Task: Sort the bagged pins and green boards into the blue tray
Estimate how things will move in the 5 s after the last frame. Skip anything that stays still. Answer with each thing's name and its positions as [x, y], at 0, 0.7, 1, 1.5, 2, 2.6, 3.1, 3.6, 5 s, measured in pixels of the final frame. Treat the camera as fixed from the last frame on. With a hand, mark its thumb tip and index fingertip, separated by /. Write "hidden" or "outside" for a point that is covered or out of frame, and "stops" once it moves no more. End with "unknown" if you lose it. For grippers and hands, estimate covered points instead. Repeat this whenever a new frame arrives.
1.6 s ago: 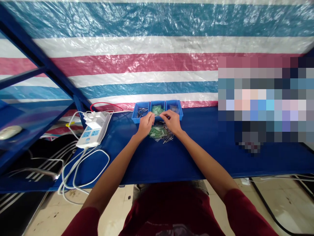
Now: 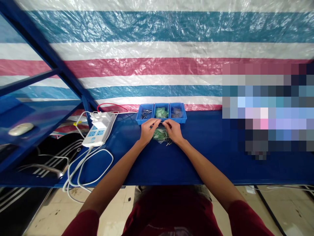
left hand: [159, 122]/[161, 123] [158, 121]/[159, 123] [157, 121]/[160, 121] [160, 122]/[161, 123] [158, 120]/[154, 132] [158, 120]/[159, 121] [161, 123]/[164, 120] [160, 121]/[159, 123] [156, 119]/[156, 119]

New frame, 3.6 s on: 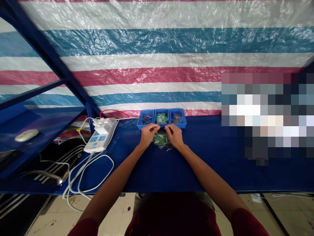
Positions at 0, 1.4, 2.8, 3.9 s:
small bagged green circuit board: hidden hidden [160, 138] [160, 130]
left hand: [160, 127]/[160, 129] [156, 124]/[157, 124] [163, 142]/[163, 137] [160, 128]/[159, 128]

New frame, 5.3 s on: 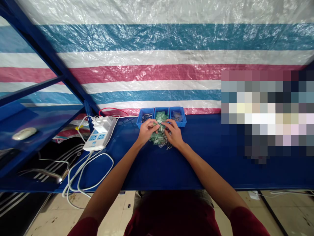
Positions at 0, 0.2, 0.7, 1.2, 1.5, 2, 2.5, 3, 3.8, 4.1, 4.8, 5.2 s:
left hand: [160, 126]/[157, 124] [159, 124]/[161, 125] [159, 124]/[157, 123] [160, 127]/[160, 129] [162, 129]/[161, 128] [157, 122]/[159, 126] [159, 125]/[154, 123] [156, 122]/[159, 127] [161, 127]/[160, 126] [159, 125]/[156, 122] [166, 134]/[164, 129] [158, 124]/[156, 119]
right hand: [165, 129]/[161, 124] [166, 128]/[163, 126] [169, 126]/[164, 121] [166, 127]/[165, 126] [167, 126]/[165, 126] [166, 127]/[163, 127] [169, 126]/[163, 122] [166, 126]/[165, 127] [166, 126]/[165, 125] [169, 126]/[164, 120] [169, 128]/[170, 130] [169, 127]/[165, 123]

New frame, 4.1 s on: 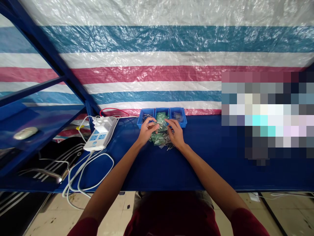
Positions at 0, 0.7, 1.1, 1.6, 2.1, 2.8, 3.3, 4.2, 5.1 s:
small bagged green circuit board: [162, 125] [164, 130] [162, 127] [163, 125] [159, 127] [160, 117] stops
left hand: [160, 126]/[156, 123] [167, 135]/[164, 130] [159, 125]/[157, 119] [161, 126]/[159, 126] [156, 121]/[156, 127] [161, 115]/[161, 111] [159, 127]/[160, 120] [161, 145]/[160, 129] [159, 139]/[159, 131]
right hand: [169, 127]/[164, 121] [170, 129]/[170, 130] [170, 127]/[166, 124] [166, 126]/[166, 124] [165, 128]/[163, 130] [170, 125]/[166, 124] [168, 128]/[165, 126] [161, 146]/[163, 130] [161, 143]/[162, 130]

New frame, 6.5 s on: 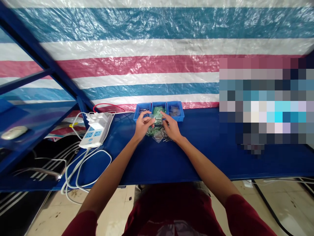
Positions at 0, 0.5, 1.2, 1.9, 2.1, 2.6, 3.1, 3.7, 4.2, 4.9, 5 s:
left hand: [156, 120]/[152, 115] [157, 121]/[156, 121] [159, 123]/[157, 127] [158, 124]/[159, 122] [159, 124]/[157, 124] [154, 119]/[156, 121] [159, 122]/[157, 125] [153, 117]/[155, 121] [158, 122]/[155, 117] [158, 122]/[157, 121] [158, 121]/[156, 119]
right hand: [163, 121]/[158, 115] [162, 120]/[160, 123] [163, 120]/[160, 123] [162, 122]/[161, 122] [161, 122]/[162, 119] [162, 122]/[159, 122] [162, 120]/[162, 120] [162, 122]/[159, 121] [165, 120]/[161, 116] [162, 121]/[161, 122] [165, 120]/[161, 118]

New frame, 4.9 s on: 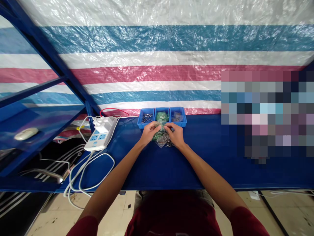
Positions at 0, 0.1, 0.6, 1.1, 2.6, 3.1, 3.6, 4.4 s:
small bagged green circuit board: [162, 127] [162, 125] [160, 124] [161, 127] [162, 117] stops
left hand: [162, 127]/[160, 126] [161, 126]/[159, 124] [154, 122]/[159, 127] [160, 125]/[158, 121] [162, 114]/[164, 114] [159, 128]/[160, 130] stops
right hand: [165, 126]/[164, 127] [168, 125]/[164, 123] [166, 126]/[165, 126] [165, 127]/[165, 130] [171, 124]/[168, 125] [167, 133]/[169, 134] [168, 130]/[168, 132] [164, 127]/[163, 128]

